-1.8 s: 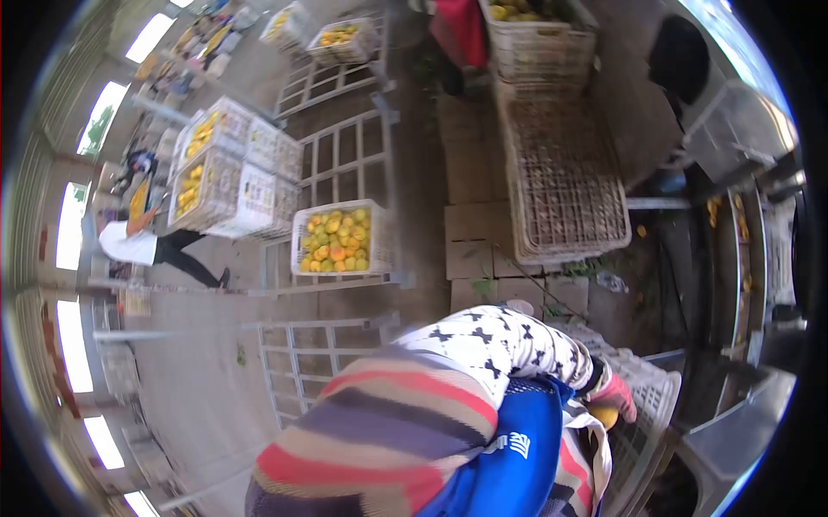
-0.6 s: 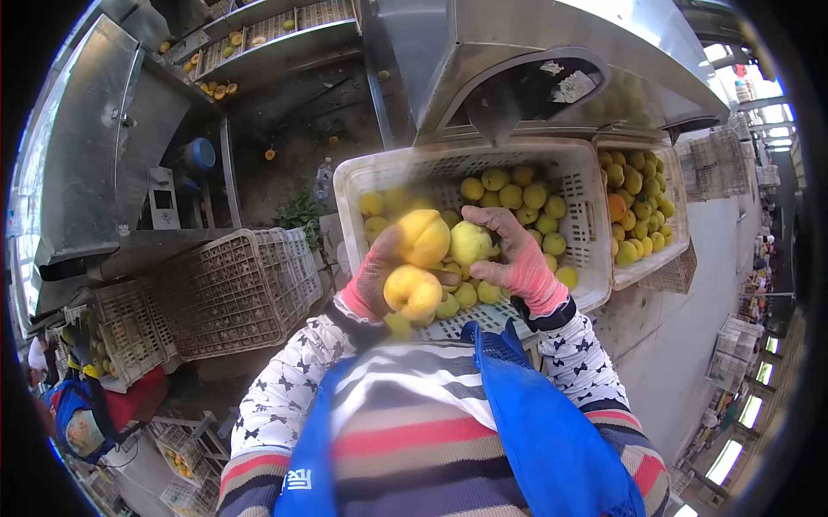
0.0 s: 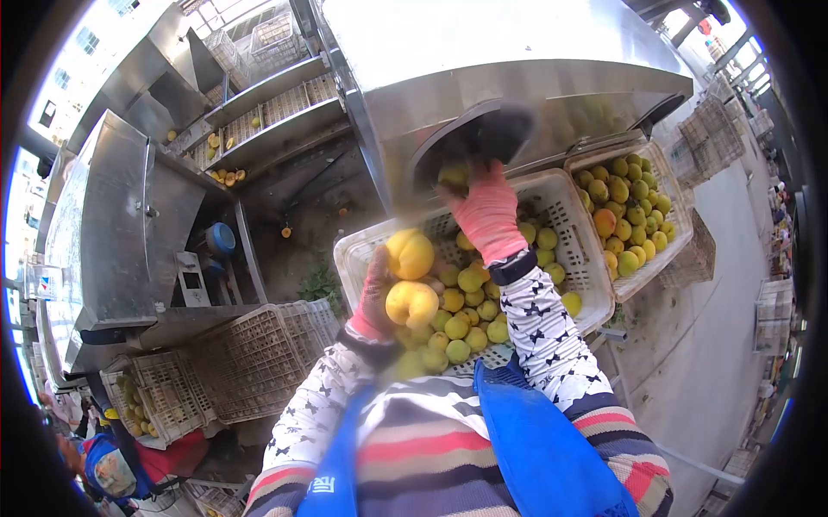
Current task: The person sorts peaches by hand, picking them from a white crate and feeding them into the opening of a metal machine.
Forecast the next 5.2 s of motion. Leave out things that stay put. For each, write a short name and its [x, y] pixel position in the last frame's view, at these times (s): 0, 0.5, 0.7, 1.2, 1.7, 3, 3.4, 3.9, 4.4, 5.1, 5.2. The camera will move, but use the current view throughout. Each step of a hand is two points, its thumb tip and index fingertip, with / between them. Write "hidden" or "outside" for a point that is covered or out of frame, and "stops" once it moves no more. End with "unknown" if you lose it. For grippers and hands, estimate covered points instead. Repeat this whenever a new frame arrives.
large yellow peach: [409, 253] [444, 220] [449, 166] hidden hidden hidden hidden hidden hidden hidden hidden
large yellow peach: [411, 304] [424, 290] [424, 263] [450, 210] hidden hidden hidden hidden hidden hidden hidden
green peach: hidden hidden hidden hidden hidden [424, 243] [462, 225] [465, 197] hidden hidden hidden
blushed yellow peach: hidden hidden hidden hidden hidden [423, 280] [445, 268] [438, 247] [446, 229] hidden hidden
left hand: [372, 246]/[426, 249] [404, 224]/[448, 241] [394, 224]/[429, 228] [440, 231]/[447, 214] [434, 263]/[437, 257] [403, 220]/[437, 247] [438, 221]/[447, 206] [438, 216]/[444, 205] [455, 225]/[448, 207] [453, 257]/[446, 246] [457, 259]/[448, 247]
right hand: [439, 188]/[463, 154] [435, 248]/[447, 188] [431, 175]/[458, 156] [430, 233]/[470, 180] [494, 238]/[505, 222] [440, 149]/[469, 114] [458, 260]/[471, 195] [458, 219]/[479, 172] [438, 251]/[434, 195] [509, 178]/[523, 158] [514, 220]/[522, 209]

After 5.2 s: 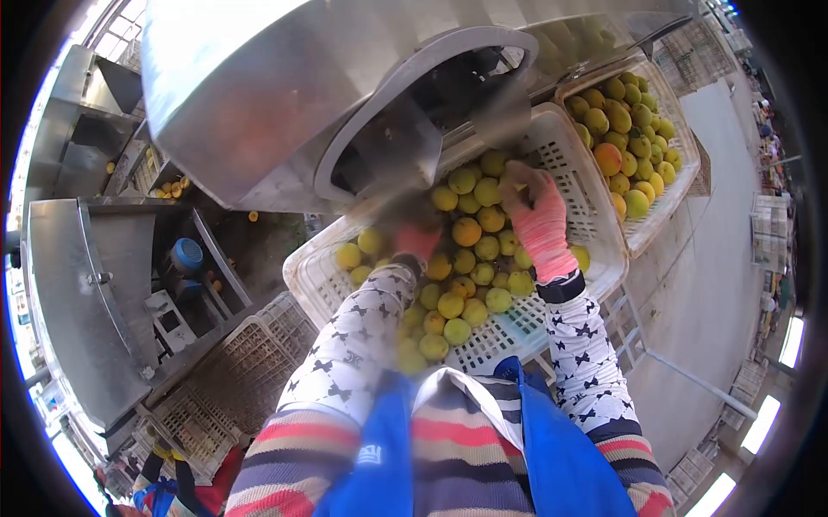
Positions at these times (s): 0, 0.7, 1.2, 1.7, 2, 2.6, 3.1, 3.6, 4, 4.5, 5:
golden yellow peach: hidden [491, 217] [485, 209] [393, 127] hidden hidden hidden hidden hidden hidden hidden
yellow-green peach: hidden hidden [422, 219] [358, 250] [378, 238] hidden hidden hidden hidden hidden hidden
blushed green peach: hidden hidden [427, 281] [374, 312] [390, 305] [394, 246] [425, 220] [414, 165] hidden hidden hidden
left hand: [437, 224]/[423, 210] [449, 210]/[445, 199] [420, 233]/[432, 197] [342, 271]/[375, 241] [341, 257]/[399, 232] [370, 239]/[389, 210] [394, 244]/[401, 199] [386, 227]/[407, 202] [446, 281]/[434, 243] [453, 285]/[435, 267] [352, 241]/[402, 230]
right hand: [503, 189]/[510, 170] [487, 240]/[493, 198] [495, 263]/[487, 157] [373, 142]/[409, 96] [382, 266]/[414, 152] [403, 274]/[414, 186] [420, 266]/[433, 178] [401, 193]/[433, 132] [429, 163]/[464, 94] [470, 290]/[472, 254] [431, 247]/[430, 196]

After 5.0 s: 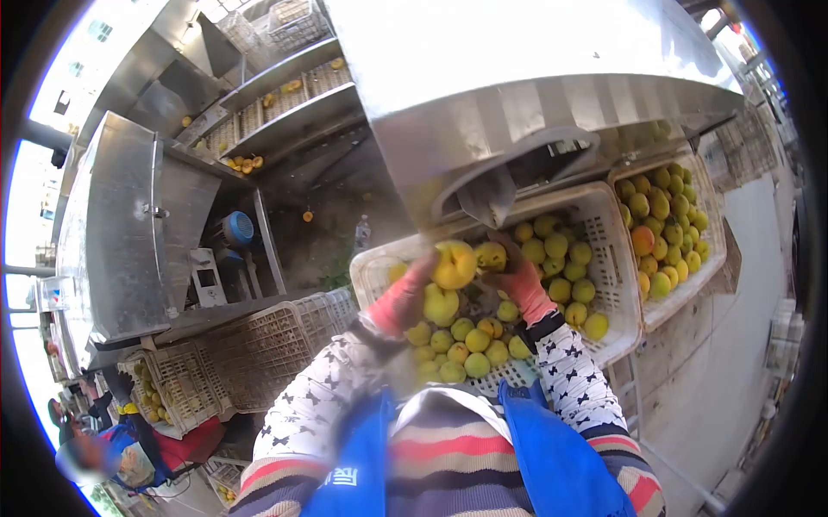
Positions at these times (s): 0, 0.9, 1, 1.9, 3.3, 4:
blemished green peach: [489, 257] [492, 203] [490, 204] hidden hidden hidden
large yellow peach: [453, 264] [437, 260] [430, 267] [489, 164] hidden hidden
pale green peach: [440, 304] [441, 307] [434, 312] [453, 280] hidden hidden
left hand: [435, 250]/[470, 254] [399, 253]/[453, 256] [394, 263]/[446, 260] [454, 267]/[456, 245] [434, 333]/[439, 310] [443, 241]/[503, 263]
right hand: [483, 279]/[491, 238] [464, 213]/[508, 167] [465, 215]/[512, 168] [458, 179]/[505, 136] [551, 255]/[554, 234] [529, 314]/[548, 248]

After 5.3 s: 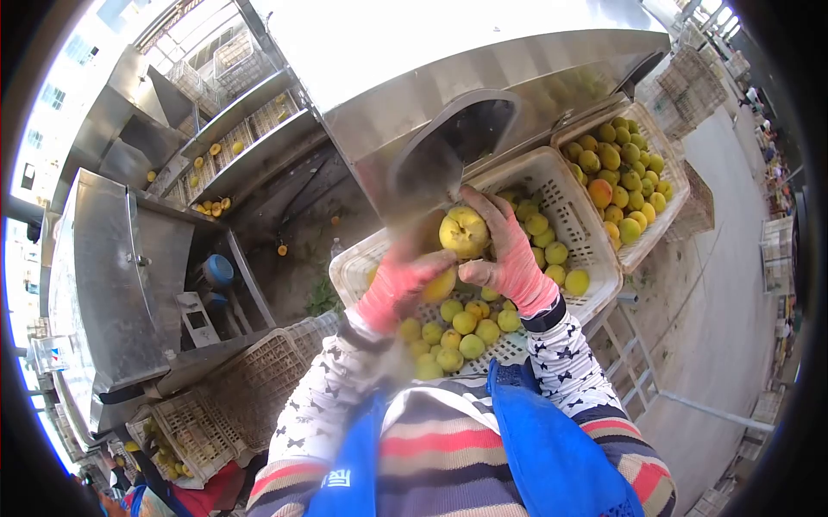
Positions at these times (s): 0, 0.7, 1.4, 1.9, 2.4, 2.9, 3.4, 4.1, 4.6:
golden yellow peach: [436, 280] [432, 229] hidden hidden hidden hidden hidden hidden hidden
yellow-green peach: hidden hidden [501, 240] [480, 232] [441, 183] hidden hidden hidden hidden
green peach: hidden hidden hidden hidden [457, 262] [407, 240] hidden hidden hidden
yellow peach: hidden hidden hidden hidden [448, 295] [403, 287] [407, 274] [440, 203] hidden
left hand: [452, 257]/[442, 216] [416, 236]/[423, 222] [425, 255]/[407, 253] [468, 275]/[455, 251] [464, 266]/[454, 247] [380, 231]/[419, 237] [418, 276]/[409, 255] [401, 244]/[404, 228] [429, 303]/[427, 294]
right hand: [456, 275]/[470, 191] [427, 245]/[442, 195] [496, 248]/[502, 235] [481, 242]/[483, 222] [437, 205]/[452, 147] [425, 234]/[446, 179] [415, 165]/[445, 117] [425, 231]/[446, 169] [419, 151]/[433, 113]

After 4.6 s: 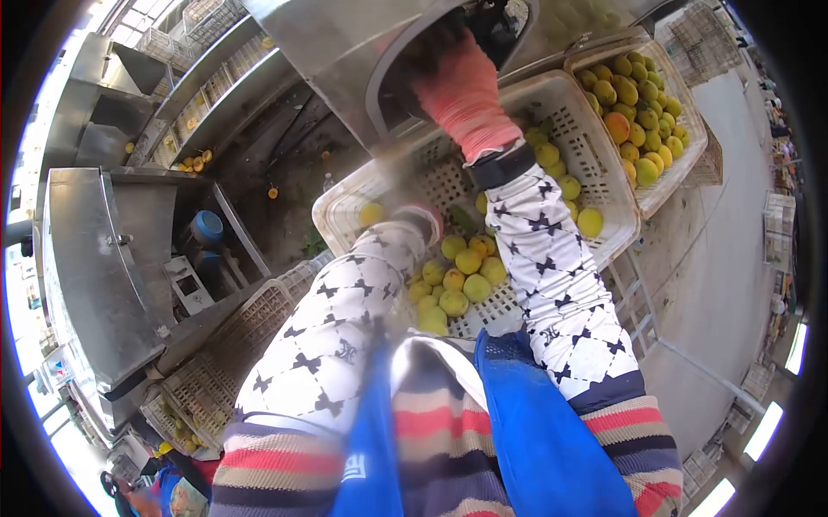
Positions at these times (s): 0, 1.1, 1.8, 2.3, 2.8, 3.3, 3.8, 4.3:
blushed yellow peach: hidden hidden [398, 190] [431, 92] hidden hidden hidden hidden
pale green peach: hidden hidden [399, 246] [417, 207] [442, 166] hidden hidden hidden
left hand: [429, 241]/[427, 230] [438, 258]/[436, 247] [367, 185]/[403, 186] [384, 151]/[422, 157] [409, 154]/[426, 137] [433, 213]/[423, 203] [399, 220]/[389, 210] [455, 265]/[454, 250]
right hand: [409, 66]/[425, 22] [514, 192]/[503, 140] [409, 89]/[426, 64] [403, 112]/[435, 57] [436, 208]/[446, 130] [397, 64]/[431, 20] [478, 254]/[479, 248] [502, 206]/[505, 154]

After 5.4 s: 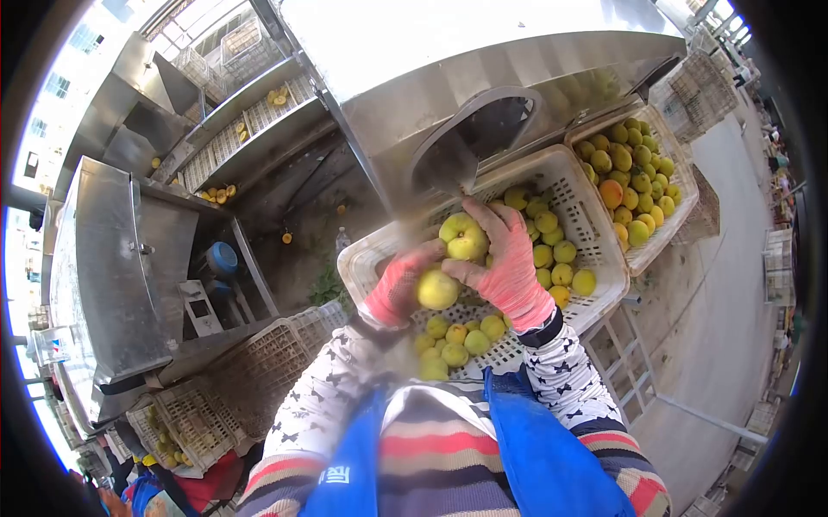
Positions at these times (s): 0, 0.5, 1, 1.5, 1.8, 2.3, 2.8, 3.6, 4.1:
green peach: [463, 238] [440, 157] hidden hidden hidden hidden hidden hidden hidden
yellow peach: [437, 288] [432, 238] [448, 158] hidden hidden hidden hidden hidden hidden
golden yellow peach: hidden hidden hidden hidden hidden [474, 295] [428, 267] [421, 245] [428, 230]
yellow-green peach: hidden hidden hidden hidden hidden hidden [434, 303] [431, 281] [428, 270]
green peach: hidden hidden hidden hidden hidden hidden [480, 277] [453, 177] hidden
left hand: [442, 260]/[450, 242] [423, 225]/[434, 217] [458, 247]/[463, 252] [470, 323]/[458, 321] [461, 341]/[450, 337] [476, 285]/[478, 285] [394, 258]/[440, 256] [383, 243]/[427, 234] [415, 238]/[429, 220]
right hand: [451, 262]/[471, 203] [434, 173]/[457, 134] [432, 180]/[454, 147] [530, 284]/[541, 259] [548, 299]/[557, 282] [494, 315]/[494, 307] [493, 292]/[468, 254] [442, 196]/[459, 141] [453, 202]/[474, 152]

